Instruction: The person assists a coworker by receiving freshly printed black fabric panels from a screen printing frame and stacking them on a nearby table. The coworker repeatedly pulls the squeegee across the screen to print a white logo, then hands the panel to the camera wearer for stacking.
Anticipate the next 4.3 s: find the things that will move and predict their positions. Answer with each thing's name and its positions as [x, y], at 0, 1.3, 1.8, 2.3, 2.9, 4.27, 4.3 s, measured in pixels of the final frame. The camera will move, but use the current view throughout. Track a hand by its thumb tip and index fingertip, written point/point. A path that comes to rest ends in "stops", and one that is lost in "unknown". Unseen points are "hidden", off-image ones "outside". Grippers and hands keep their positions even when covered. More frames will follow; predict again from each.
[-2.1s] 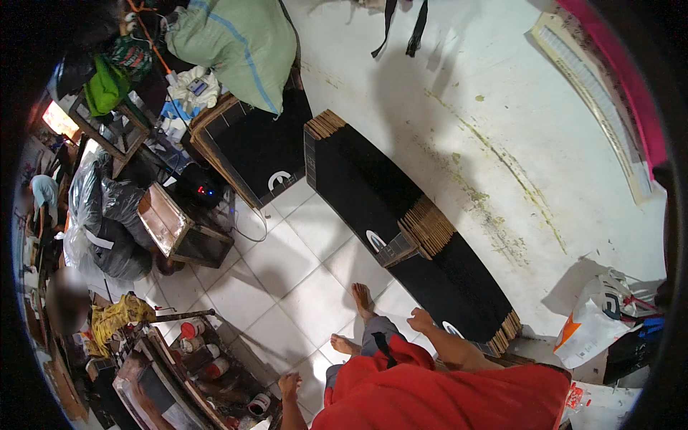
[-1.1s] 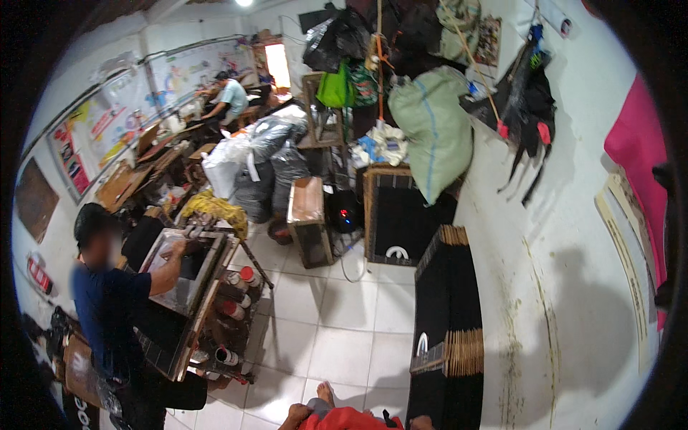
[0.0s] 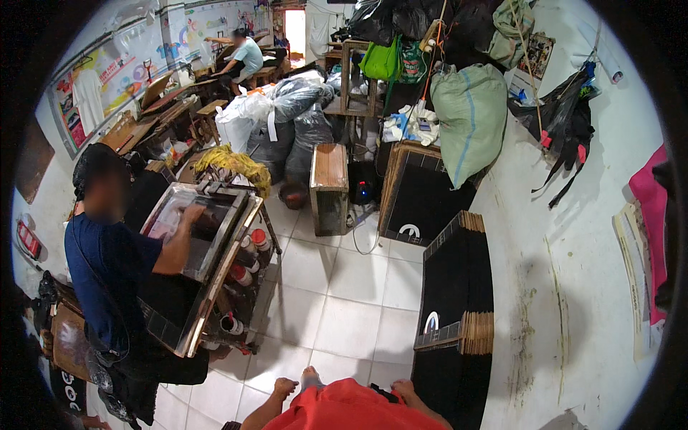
board with black printed fabric panel: [174, 297] [174, 297] [174, 297] [174, 297] [176, 253] [404, 281] [415, 276]
left hand: [299, 383]/[295, 388] [302, 390]/[299, 393] [297, 389]/[300, 386] [299, 380]/[298, 382] [178, 354]/[179, 355] [319, 214]/[297, 195] [328, 199]/[304, 180]
right hand: [393, 387]/[393, 386] [393, 378]/[394, 377] [392, 380]/[392, 380] [391, 378]/[390, 378] [273, 327]/[274, 327] [444, 389]/[450, 367] [449, 393]/[456, 367]

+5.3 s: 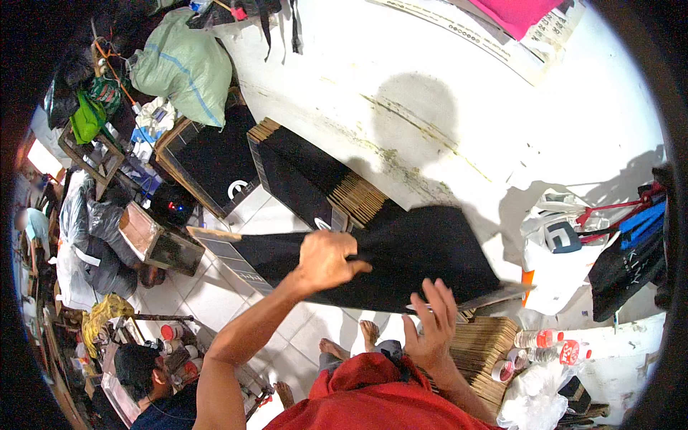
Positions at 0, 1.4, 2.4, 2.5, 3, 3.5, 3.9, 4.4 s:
board with black printed fabric panel: [382, 263] [377, 257] [379, 252] [376, 249] stops
left hand: [366, 268]/[349, 256] [339, 385]/[328, 384] [337, 377]/[328, 380] [330, 376]/[322, 377] [291, 335]/[284, 335] [288, 334]/[281, 335] [289, 340]/[283, 342] [295, 343]/[289, 345]
right hand: [414, 315]/[419, 297] [403, 283]/[404, 280] [408, 276]/[409, 275] stops

